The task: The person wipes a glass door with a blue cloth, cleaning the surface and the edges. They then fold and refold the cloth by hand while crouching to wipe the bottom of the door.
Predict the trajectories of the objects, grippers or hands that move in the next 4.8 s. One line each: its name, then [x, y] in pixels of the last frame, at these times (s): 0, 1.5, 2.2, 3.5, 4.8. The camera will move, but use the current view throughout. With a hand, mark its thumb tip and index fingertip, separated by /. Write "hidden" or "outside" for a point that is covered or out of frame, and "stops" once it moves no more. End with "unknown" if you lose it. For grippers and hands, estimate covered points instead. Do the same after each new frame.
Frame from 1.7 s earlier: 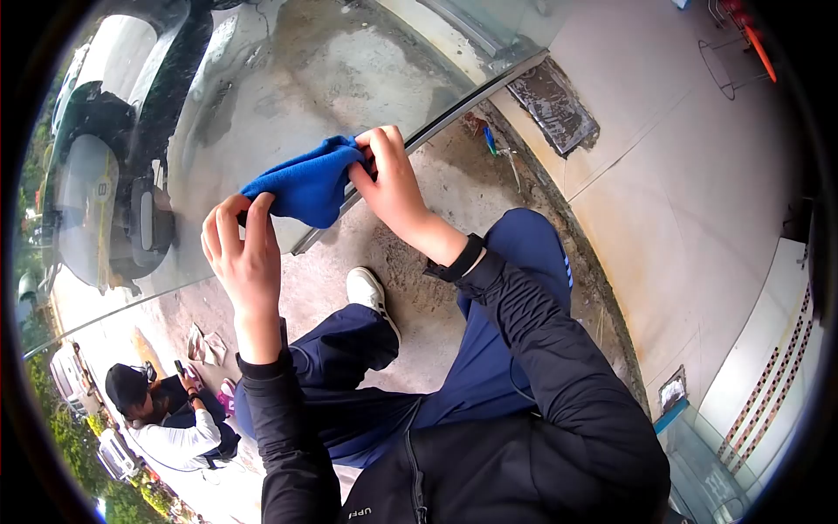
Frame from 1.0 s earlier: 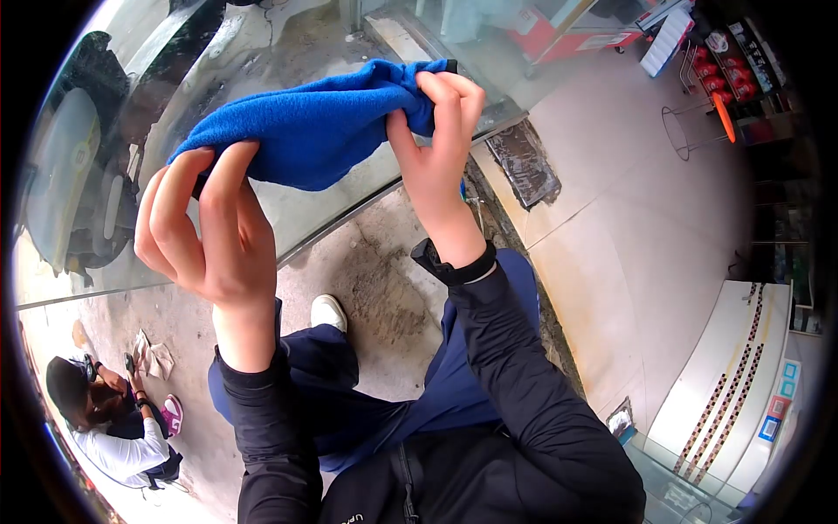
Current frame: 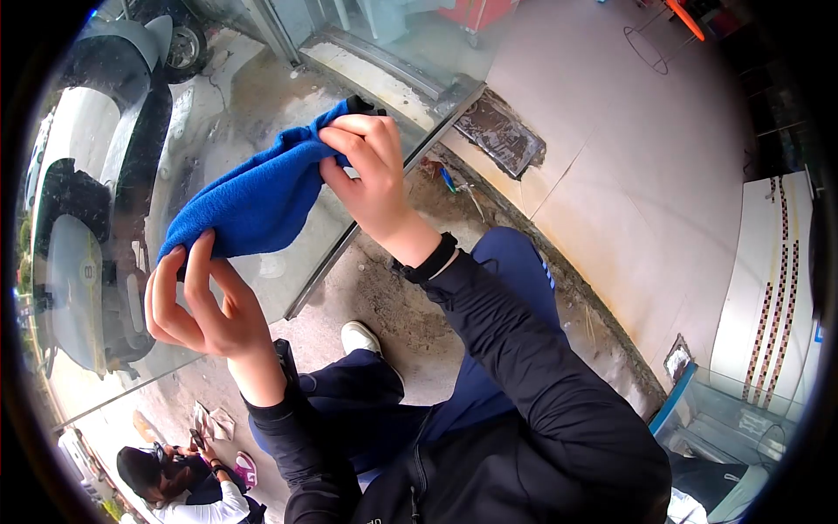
blue cloth with dark trim: [258, 194] [424, 133] [415, 144] [316, 181] [364, 127]
left hand: [201, 246]/[200, 232] [404, 171]/[419, 146] [399, 183]/[409, 157] [245, 254]/[242, 249] [276, 222]/[280, 212]
right hand: [329, 149]/[322, 129] [437, 128]/[453, 112] [425, 137]/[432, 136] [346, 171]/[347, 128] [406, 114]/[429, 58]

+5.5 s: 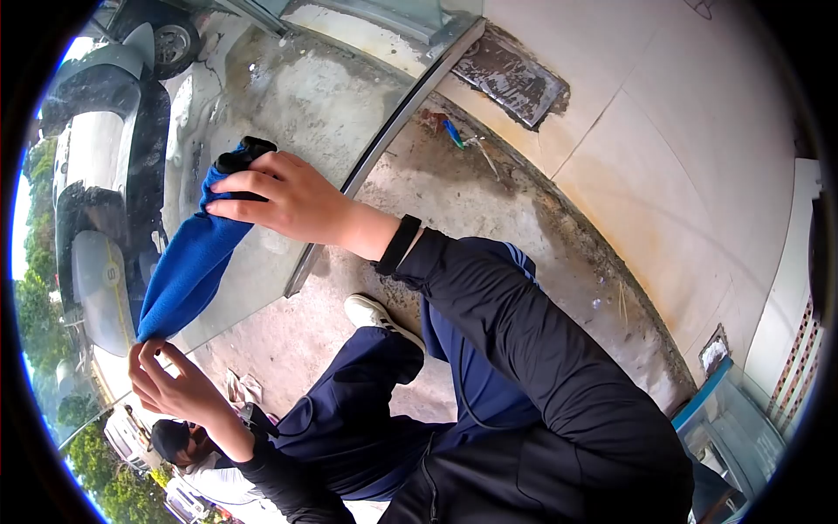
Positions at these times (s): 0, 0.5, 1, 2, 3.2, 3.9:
blue cloth with dark trim: [194, 255] [235, 183] [368, 88] [417, 82] [430, 95] [435, 126]
left hand: [157, 339]/[152, 341] [178, 285]/[173, 276] [296, 145]/[306, 125] [380, 108]/[383, 98] [422, 98]/[429, 78] [431, 93]/[441, 87]
right hand: [241, 211]/[210, 208] [307, 127]/[275, 112] [404, 87]/[429, 42] [442, 78]/[455, 47] [416, 78]/[398, 76] [453, 111]/[448, 110]

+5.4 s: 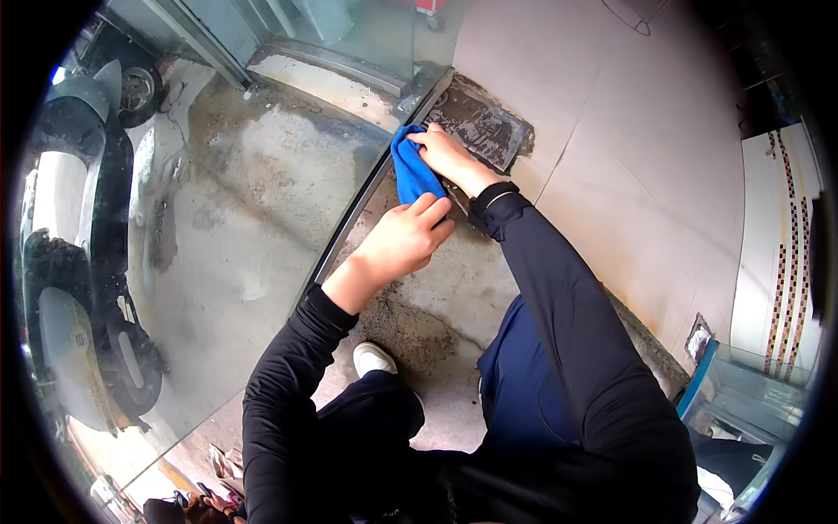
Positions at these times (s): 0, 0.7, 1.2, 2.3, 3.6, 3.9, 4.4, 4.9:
blue cloth with dark trim: [414, 170] [378, 195] [396, 162] [433, 110] [373, 223] [337, 263] [321, 296] [352, 246]
left hand: [429, 236]/[439, 227] [383, 261]/[394, 255] [391, 225]/[407, 221] [432, 174]/[439, 180] [368, 300]/[383, 304] [323, 338]/[332, 342] [309, 372]/[322, 373] [347, 329]/[350, 334]
right hand: [417, 145]/[408, 137] [384, 183]/[387, 166] [401, 138]/[416, 115] [440, 102]/[440, 93] [379, 195]/[380, 196] [358, 223]/[357, 225] [345, 255]/[342, 255] [368, 194]/[367, 197]

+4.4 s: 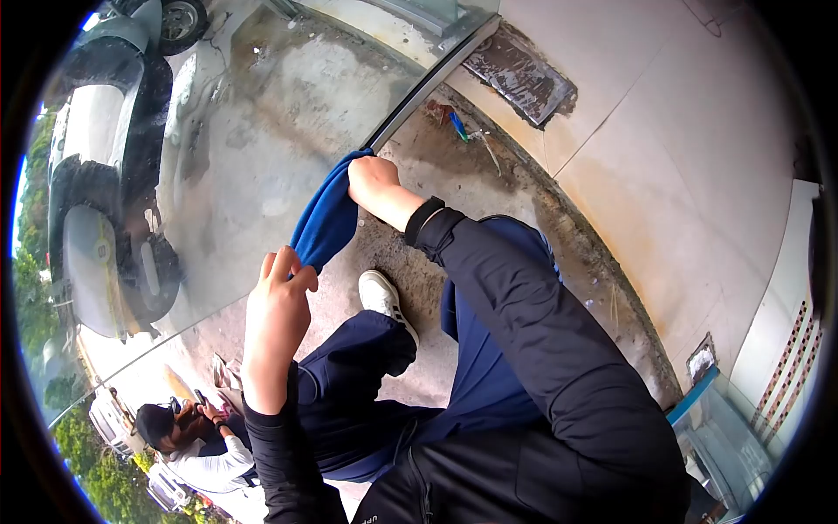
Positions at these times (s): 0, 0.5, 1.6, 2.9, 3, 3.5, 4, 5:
blue cloth with dark trim: [327, 215] [361, 170] [313, 241] [269, 311] [268, 312] [275, 258] [275, 100] [298, 51]
left hand: [297, 282]/[308, 285] [335, 245]/[336, 249] [274, 305]/[293, 304] [240, 341]/[262, 334] [240, 344]/[261, 337] [233, 280]/[243, 282] [209, 229]/[224, 208] [223, 108]/[209, 72]
right hand: [361, 180]/[360, 180] [390, 124]/[390, 127] [346, 197]/[346, 198] [288, 292]/[289, 289] [287, 294]/[288, 292] [313, 232]/[317, 229] [371, 36]/[392, 3] [364, 41]/outside

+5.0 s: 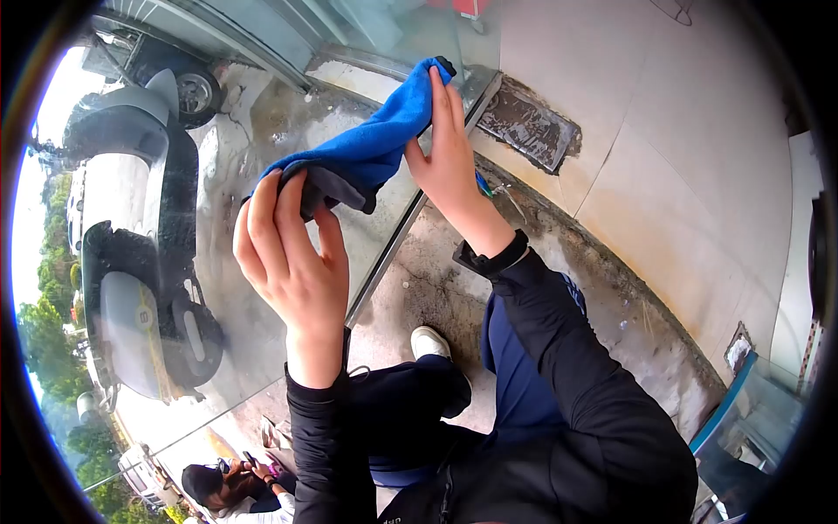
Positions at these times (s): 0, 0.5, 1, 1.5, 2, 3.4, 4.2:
blue cloth with dark trim: [360, 148] [388, 92] [258, 113] hidden hidden [500, 18] hidden
left hand: [306, 202]/[294, 172] [312, 165]/[323, 148] [159, 284]/[175, 262] unknown
right hand: [405, 129]/[434, 67] [408, 81]/[457, 23] [342, 85]/outside unknown

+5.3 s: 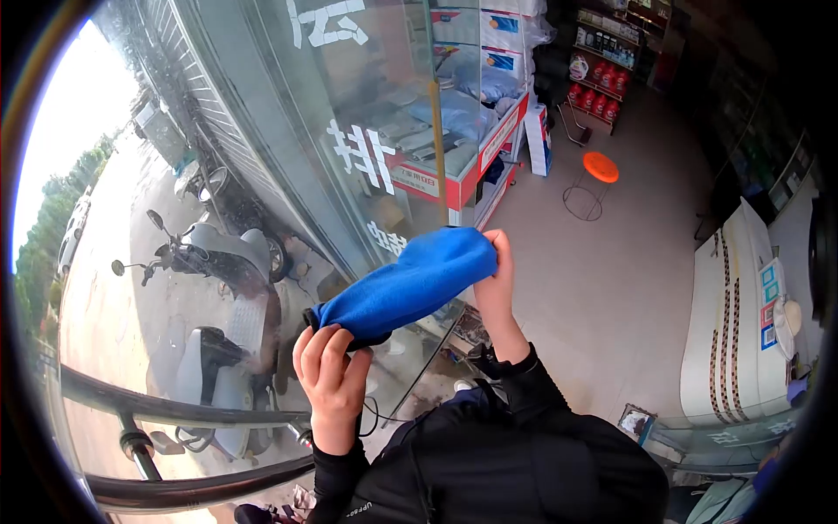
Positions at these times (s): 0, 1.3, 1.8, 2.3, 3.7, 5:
blue cloth with dark trim: [403, 284] [345, 263] [320, 285] [288, 263] [463, 163] [466, 176]
left hand: [358, 352]/[363, 349] [300, 319]/[294, 307] [273, 345]/[268, 340] [264, 357]/[244, 353] [442, 213]/[445, 189] [452, 216]/[452, 200]
right hand: [463, 248]/[474, 242] [400, 238]/[388, 206] [377, 268]/[370, 224] [331, 221]/[303, 203] [479, 145]/[478, 131] [479, 147]/[464, 147]

